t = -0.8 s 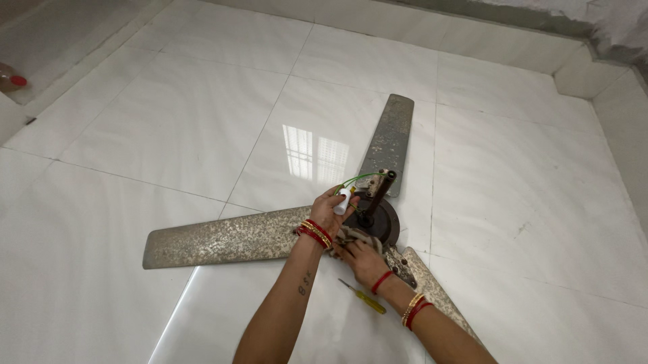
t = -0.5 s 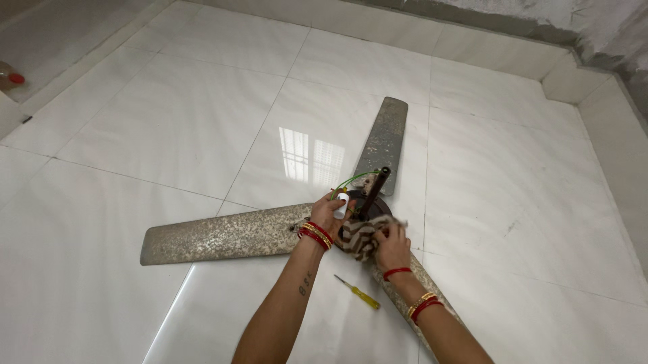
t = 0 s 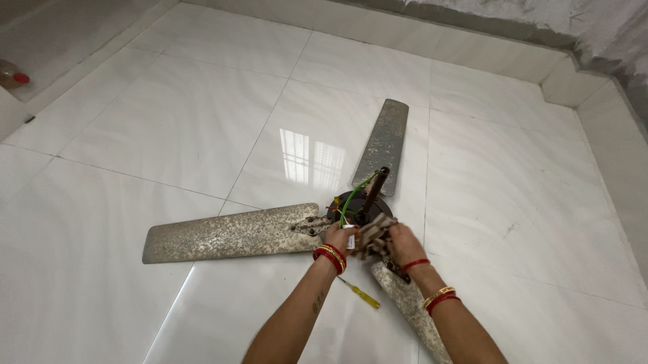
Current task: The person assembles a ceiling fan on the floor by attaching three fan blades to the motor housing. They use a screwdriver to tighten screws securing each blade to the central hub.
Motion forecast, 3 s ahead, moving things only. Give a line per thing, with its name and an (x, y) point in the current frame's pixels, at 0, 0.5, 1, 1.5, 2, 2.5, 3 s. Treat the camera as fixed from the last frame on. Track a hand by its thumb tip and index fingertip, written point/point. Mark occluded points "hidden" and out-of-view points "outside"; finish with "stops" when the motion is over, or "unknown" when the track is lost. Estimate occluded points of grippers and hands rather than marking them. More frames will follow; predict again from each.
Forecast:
white cylindrical capacitor with wires: (350, 238) (346, 241) (349, 227) (352, 234) (357, 254) hidden hidden
brown striped cloth: (376, 237) (374, 232) (358, 234) (365, 227) (359, 232) (355, 262) (364, 222)
left hand: (355, 227)/(352, 221) (340, 219)/(350, 222) (343, 217)/(354, 216) (348, 218)/(359, 216) (349, 232)/(357, 227) (343, 231)/(348, 229) (349, 244)/(339, 224)
right hand: (389, 239)/(389, 234) (354, 263)/(351, 251) (363, 230)/(357, 234) (359, 236)/(361, 233) (369, 229)/(359, 225) (357, 269)/(358, 262) (367, 213)/(370, 214)

